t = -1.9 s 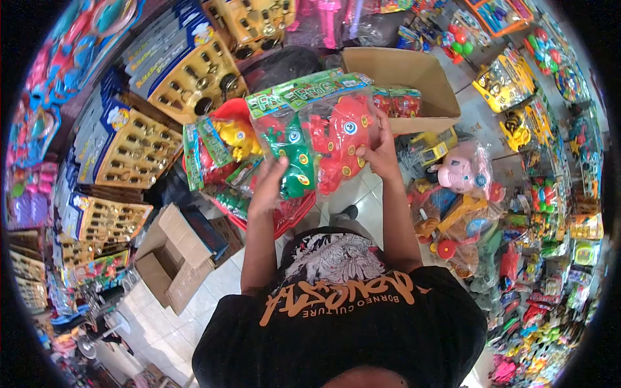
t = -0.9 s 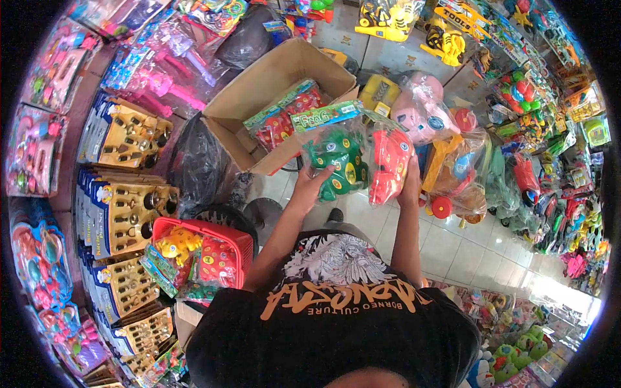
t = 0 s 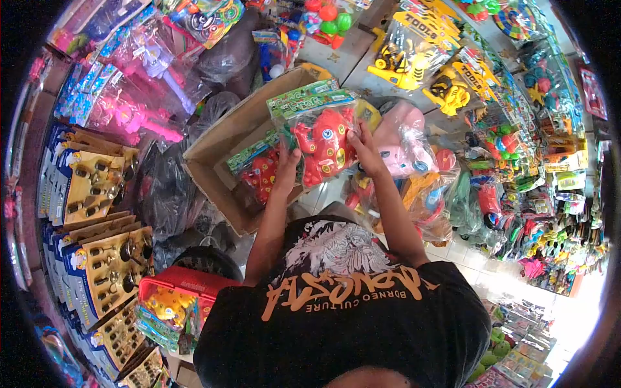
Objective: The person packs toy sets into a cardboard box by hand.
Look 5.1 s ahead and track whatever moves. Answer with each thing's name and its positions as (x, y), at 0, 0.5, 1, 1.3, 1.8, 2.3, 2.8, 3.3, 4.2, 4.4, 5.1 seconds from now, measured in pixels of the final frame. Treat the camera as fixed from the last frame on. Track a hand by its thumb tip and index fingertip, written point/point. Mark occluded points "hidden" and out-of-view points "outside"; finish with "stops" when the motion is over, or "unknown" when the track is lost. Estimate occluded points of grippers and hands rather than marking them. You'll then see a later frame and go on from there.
bagged red toy frog: (321, 139) (299, 133) (306, 144) (309, 140) (312, 140) (313, 140) (314, 140) (308, 135) stops
left hand: (289, 151)/(283, 140) (281, 137)/(272, 133) (291, 150)/(292, 154) (296, 150)/(290, 151) (306, 149)/(279, 146) (306, 153)/(280, 145) (287, 141)/(266, 136) (363, 194)/(361, 187) (312, 281)/(307, 277) (307, 293)/(301, 290) (226, 360)/(229, 351)
right hand: (349, 131)/(350, 120) (309, 119)/(315, 117) (308, 135)/(319, 126) (315, 131)/(320, 123) (318, 124)/(330, 119) (321, 128)/(333, 117) (328, 133)/(335, 114) (350, 208)/(347, 205) (356, 262)/(350, 257) (346, 257)/(342, 250) (270, 279)/(267, 277)

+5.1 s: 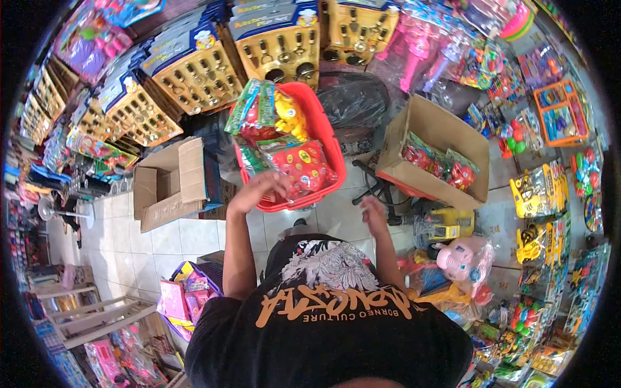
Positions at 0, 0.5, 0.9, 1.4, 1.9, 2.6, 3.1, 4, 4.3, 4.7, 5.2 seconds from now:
bagged yellow toy frog: (283, 113) (284, 113) (285, 113) (293, 116) (256, 127) (212, 133) (247, 133) (268, 152) (299, 145) (395, 178) (440, 198)
bagged red toy frog: (302, 168) (302, 168) (302, 168) (302, 168) (302, 168) (294, 157) (286, 124) (304, 160) (346, 153) (425, 195) (464, 214)
left hand: (277, 180)/(286, 183) (273, 123)/(275, 123) (269, 118)/(275, 121) (243, 101)/(262, 96) (242, 134)/(241, 126) (204, 142)/(201, 139) (240, 142)/(234, 131) (270, 167)/(264, 148) (298, 157)/(293, 140) (403, 196)/(397, 176) (447, 210)/(443, 193)
right hand: (366, 201)/(363, 199) (303, 128)/(305, 119) (293, 123)/(295, 109) (305, 123)/(313, 97) (302, 132)/(313, 121) (301, 158)/(307, 143) (300, 129)/(308, 113) (318, 160)/(325, 136) (362, 159)/(370, 139) (449, 204)/(445, 194) (483, 228)/(479, 221)

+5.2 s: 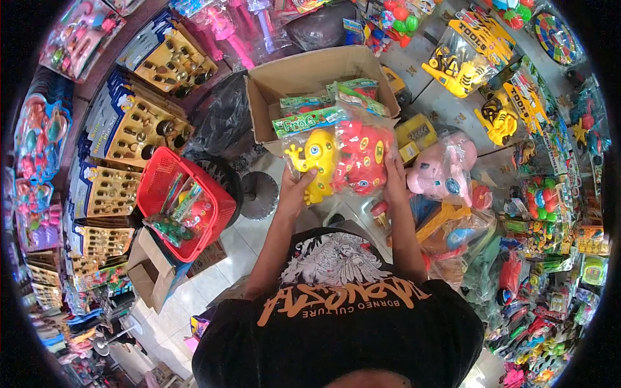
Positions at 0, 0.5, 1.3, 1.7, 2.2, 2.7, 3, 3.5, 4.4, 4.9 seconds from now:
bagged red toy frog: (364, 92) (364, 92) (364, 92) (364, 92) (353, 107) stops
bagged yellow toy frog: (314, 157) (280, 100) hidden hidden hidden hidden hidden hidden hidden hidden
bagged red toy frog: (362, 150) (308, 96) (302, 107) (306, 107) stops
left hand: (315, 171)/(305, 154) (295, 107)/(279, 96) (296, 99)/(290, 99) (299, 107)/(294, 109) (307, 108)/(302, 108) (296, 106)/(276, 106) (301, 97)/(298, 98) (340, 198)/(332, 198) (318, 231)/(315, 234) (305, 278)/(306, 277)
right hand: (389, 154)/(386, 145) (329, 93)/(333, 82) (306, 101)/(319, 97) (317, 96)/(324, 93) (348, 108)/(359, 89) (355, 106)/(362, 90) (364, 96)/(366, 90) (364, 199)/(363, 196) (351, 208)/(354, 210) (320, 238)/(324, 235)

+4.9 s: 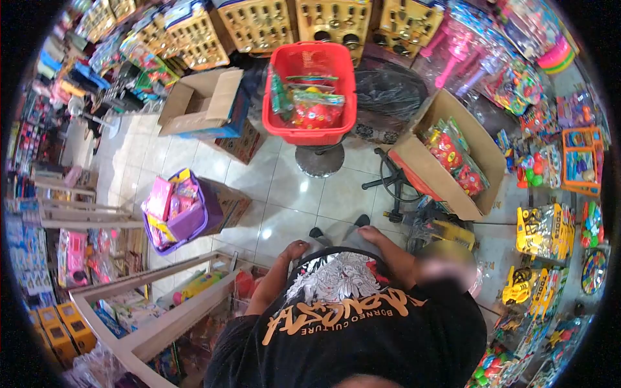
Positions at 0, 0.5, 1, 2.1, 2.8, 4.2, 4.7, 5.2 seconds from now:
bagged green toy frog: (280, 96) (280, 96) (280, 96) (264, 80) (279, 80) (356, 73) (356, 82) (348, 90)
bagged red toy frog: (316, 112) (316, 112) (316, 112) (316, 112) (316, 112) (314, 108) (299, 93) (297, 81)
left hand: (310, 245)/(306, 245) (286, 224)/(290, 226) (258, 99)/(259, 97) (248, 81)/(249, 80) (267, 85)/(262, 78) (308, 109)/(304, 102) (278, 79)/(283, 81) (289, 85)/(288, 78)
right hand: (355, 231)/(356, 232) (321, 203)/(321, 204) (299, 86)/(293, 88) (294, 84)/(297, 83) (293, 85)/(301, 74) (369, 77)/(374, 75) (376, 87)/(372, 84) (368, 92)/(369, 90)

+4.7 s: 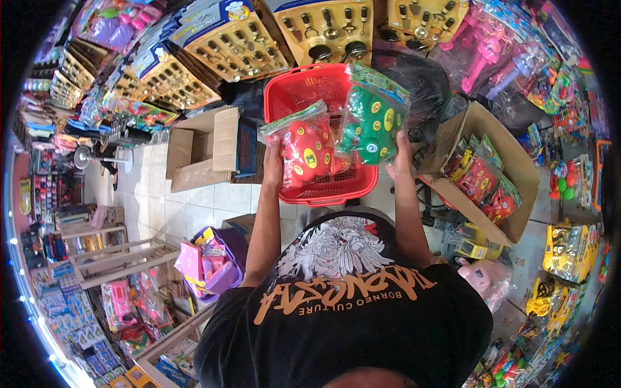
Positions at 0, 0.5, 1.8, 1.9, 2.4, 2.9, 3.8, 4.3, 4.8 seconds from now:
bagged green toy frog: (373, 118) (364, 136) (388, 243) (407, 243) (492, 243) (510, 229) (508, 206) (507, 204) (512, 209)
bagged red toy frog: (306, 148) (300, 143) (357, 223) (378, 220) (478, 215) (500, 204) (480, 178) (486, 180) (488, 183)
left hand: (278, 138)/(285, 132) (292, 152)/(288, 137) (365, 244)/(359, 210) (388, 241)/(383, 210) (487, 232)/(483, 209) (514, 214)/(509, 198) (488, 174)/(486, 158) (486, 197)/(499, 170) (491, 199)/(501, 171)
right hand: (399, 130)/(393, 120) (390, 146)/(391, 133) (404, 264)/(427, 240) (424, 267)/(443, 243) (503, 266)/(512, 251) (524, 246)/(529, 236) (510, 211)/(523, 213) (500, 214)/(520, 204) (508, 221)/(524, 212)

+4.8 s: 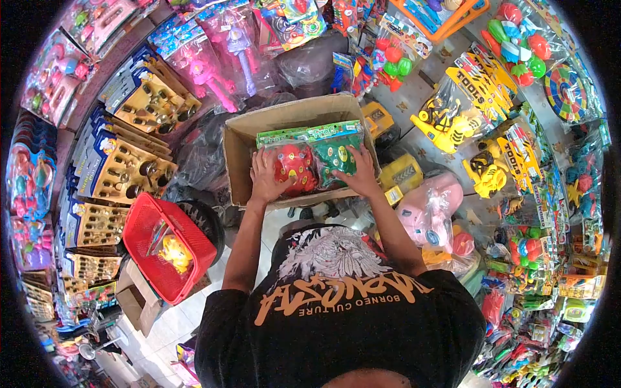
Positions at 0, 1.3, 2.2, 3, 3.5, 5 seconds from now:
bagged yellow toy frog: (174, 251) (174, 251) (174, 251) (174, 253) (181, 251) (147, 273)
bagged red toy frog: hidden hidden hidden (155, 232) (155, 232) (141, 234)
left hand: (294, 179)/(278, 150) (293, 285)/(290, 285) (268, 323)/(270, 321) (152, 256)/(155, 255) (170, 247)/(163, 242) (137, 282)/(129, 281)
right hand: (335, 174)/(350, 147) (336, 266)/(337, 264) (261, 295)/(260, 292) (162, 238)/(165, 233) (171, 238)/(176, 235) (137, 219)/(145, 213)

